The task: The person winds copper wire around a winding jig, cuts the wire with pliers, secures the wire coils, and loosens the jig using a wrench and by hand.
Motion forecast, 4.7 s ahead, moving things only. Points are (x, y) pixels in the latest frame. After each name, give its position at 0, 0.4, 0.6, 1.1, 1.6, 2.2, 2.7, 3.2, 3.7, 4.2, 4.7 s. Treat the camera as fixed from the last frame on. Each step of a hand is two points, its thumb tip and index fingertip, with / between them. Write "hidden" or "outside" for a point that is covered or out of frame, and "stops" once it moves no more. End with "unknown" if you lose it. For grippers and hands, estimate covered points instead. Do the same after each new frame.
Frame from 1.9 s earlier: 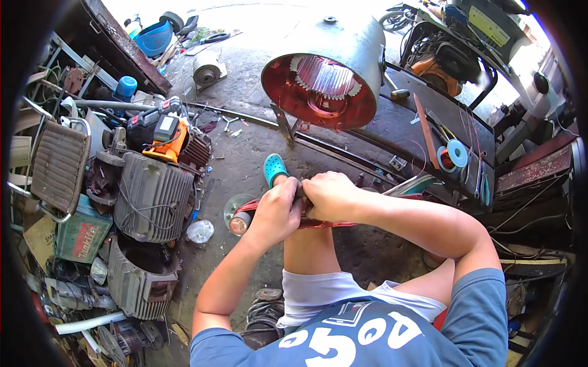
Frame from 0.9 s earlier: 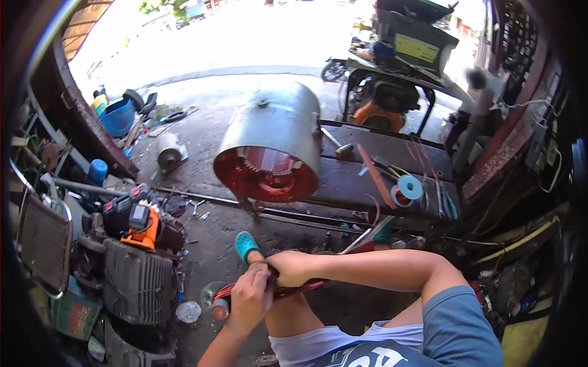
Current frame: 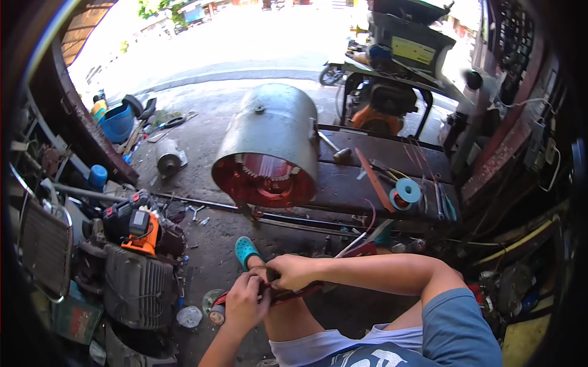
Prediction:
red winding jig with copper coil: (277, 291) (277, 292) (277, 292) (274, 291) (272, 290) (274, 292) (274, 291) (276, 292) (285, 280) (291, 281) (299, 280)
left hand: (267, 290)/(263, 282) (264, 292)/(263, 280) (263, 291)/(262, 279) (263, 290)/(261, 280) (262, 289)/(260, 277) (263, 290)/(261, 279) (264, 283)/(261, 277) (268, 282)/(262, 279) (281, 298)/(266, 273) (281, 303)/(262, 281) (284, 305)/(265, 280)
right hand: (274, 287)/(273, 279) (274, 288)/(272, 277) (276, 287)/(273, 277) (277, 286)/(275, 280) (275, 283)/(272, 275) (274, 284)/(272, 276) (275, 284)/(274, 278) (277, 284)/(274, 279) (313, 224)/(311, 218) (360, 252)/(361, 244) (334, 245)/(342, 244)

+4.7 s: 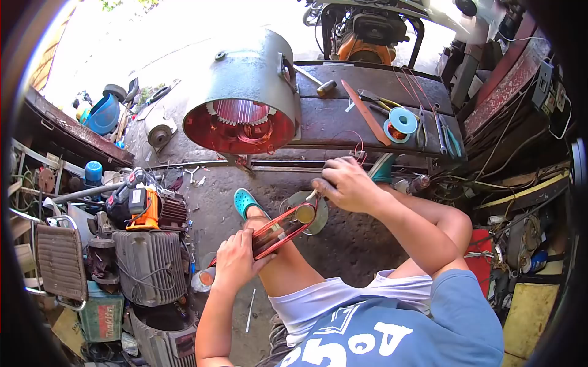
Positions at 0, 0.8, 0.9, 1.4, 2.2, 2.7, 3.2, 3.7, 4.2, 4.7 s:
red winding jig with copper coil: (283, 229) (284, 230) (283, 232) (279, 223) (248, 197) (247, 202) (245, 195) (239, 193) (244, 194) (247, 192)
left hand: (273, 257)/(250, 232) (266, 254)/(246, 226) (260, 250)/(244, 221) (257, 227)/(262, 184) (182, 177)/(213, 149) (177, 184)/(211, 160) (180, 180)/(222, 151) (220, 174)/(239, 161) (233, 176)/(246, 157) (232, 173)/(249, 154)
right hand: (315, 186)/(327, 184) (356, 193)/(360, 184) (357, 202)/(356, 184) (335, 250)/(332, 234) (302, 249)/(303, 243) (307, 251)/(307, 246) (306, 247)/(306, 243) (283, 203)/(285, 194) (252, 177)/(254, 173) (252, 173)/(250, 164)

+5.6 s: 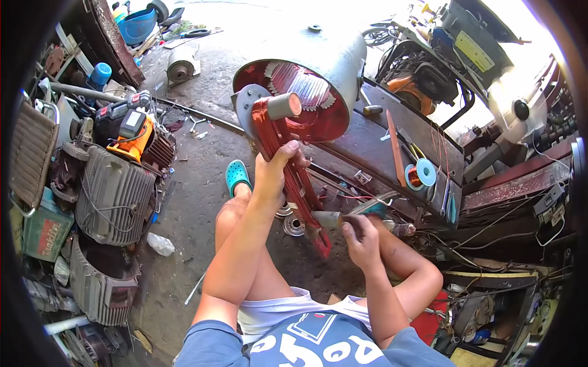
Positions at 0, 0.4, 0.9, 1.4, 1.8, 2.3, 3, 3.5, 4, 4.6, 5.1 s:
red winding jig with copper coil: (292, 179) (289, 183) (290, 184) (286, 179) (308, 187) (322, 186) (295, 176) (296, 176) (298, 178) (291, 176) (297, 180)
metal socket wrench: (446, 195) (446, 195) (446, 195) (446, 195) (446, 195) (446, 195) hidden hidden (447, 193) (460, 185) (335, 236)
left hand: (295, 143)/(296, 138) (290, 142)/(288, 147) (286, 139)/(284, 147) (269, 136)/(274, 148) (258, 139)/(269, 145) (251, 140)/(268, 152) (244, 138)/(263, 138) (247, 135)/(263, 146) (251, 131)/(260, 143) (246, 131)/(252, 144) (246, 139)/(257, 148)
right hand: (347, 226)/(346, 220) (348, 219)/(330, 217) (344, 219)/(324, 221) (335, 249)/(327, 256) (342, 211)/(332, 219) (343, 196)/(332, 210) (447, 204)/(449, 202) (447, 195)/(452, 192) (445, 203)/(447, 201) (452, 191)/(448, 192) (346, 244)/(351, 252)

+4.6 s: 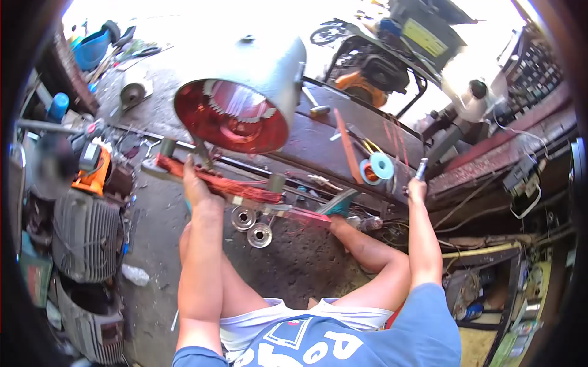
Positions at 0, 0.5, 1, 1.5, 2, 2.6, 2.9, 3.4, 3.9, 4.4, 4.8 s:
red winding jig with copper coil: (239, 193) (246, 195) (245, 193) (255, 189) (257, 190) (246, 193) (242, 196) (237, 192) (246, 198) stops
metal socket wrench: (421, 172) (294, 245) (289, 229) (298, 217) (303, 214) (290, 227) (286, 235) (284, 229) (285, 232) stops
left hand: (188, 155)/(196, 167) (191, 161)/(202, 169) (185, 164)/(202, 173) (201, 163)/(209, 169) (205, 169)/(212, 173) (195, 162)/(200, 167) (196, 162)/(203, 164) (191, 162)/(197, 165) (197, 163)/(204, 166) (201, 157)/(206, 160) (210, 159)/(216, 161)
right hand: (413, 179)/(409, 180) (306, 251)/(314, 257) (303, 235)/(313, 235) (305, 218)/(313, 207) (310, 216)/(317, 204) (296, 233)/(303, 233) (292, 241)/(290, 231) (292, 236)/(289, 223) (309, 226)/(310, 218) (311, 225)/(304, 220) (304, 246)/(294, 234)

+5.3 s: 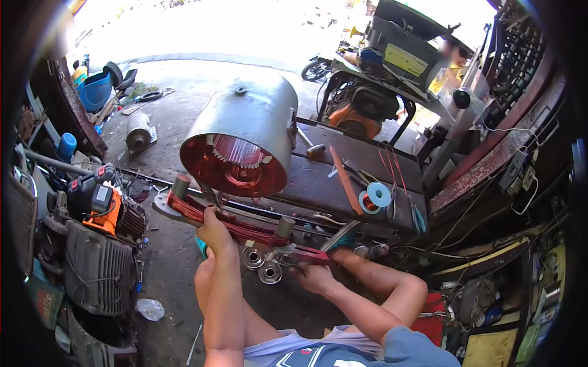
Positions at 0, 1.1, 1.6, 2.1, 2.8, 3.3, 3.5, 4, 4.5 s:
red winding jig with copper coil: (250, 234) (239, 226) (234, 226) (254, 231) (262, 236) (250, 232) (230, 228) (227, 229) (254, 241)
metal socket wrench: (292, 265) (275, 271) (278, 285) (281, 264) (295, 261) (287, 259) (268, 258) (273, 276) (287, 271)
left hand: (211, 206)/(216, 209) (226, 206)/(219, 203) (204, 202)/(205, 201) (206, 209)/(211, 216) (212, 206)/(220, 213) (198, 207)/(206, 215) (207, 205)/(206, 205) (205, 204)/(205, 205) (204, 205)/(214, 214)
right hand: (292, 271)/(296, 266) (285, 279)/(290, 278) (290, 294)/(289, 288) (286, 268)/(297, 264) (293, 263)/(295, 250) (285, 260)/(295, 259) (278, 261)/(291, 266) (284, 281)/(296, 282) (290, 272)/(292, 265)

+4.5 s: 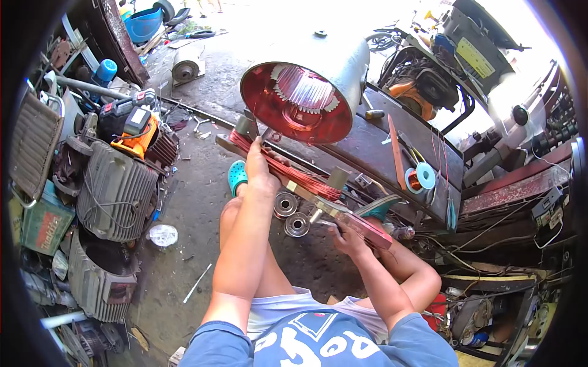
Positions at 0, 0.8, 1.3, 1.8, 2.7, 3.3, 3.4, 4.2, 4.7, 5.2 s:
red winding jig with copper coil: (301, 185) (285, 167) (298, 177) (293, 170) (301, 184) (304, 191) (303, 192) (298, 191) (302, 193) (305, 196)
metal socket wrench: (329, 224) (313, 217) (328, 228) (320, 252) (446, 194) stops
left hand: (257, 137)/(266, 148) (274, 137)/(274, 138) (283, 140)/(285, 144) (270, 135)/(275, 137) (273, 130)/(289, 138) (281, 135)/(291, 144) (280, 134)/(290, 143) (272, 135)/(284, 144) (274, 132)/(287, 143) (273, 133)/(292, 142)
right hand: (328, 227)/(330, 220) (320, 227)/(328, 232) (341, 245)/(342, 243) (334, 264)/(338, 263) (452, 192)/(453, 190) (335, 228)/(334, 212) (333, 230)/(330, 214) (337, 231)/(335, 224) (346, 233)/(336, 226) (351, 233)/(330, 236)

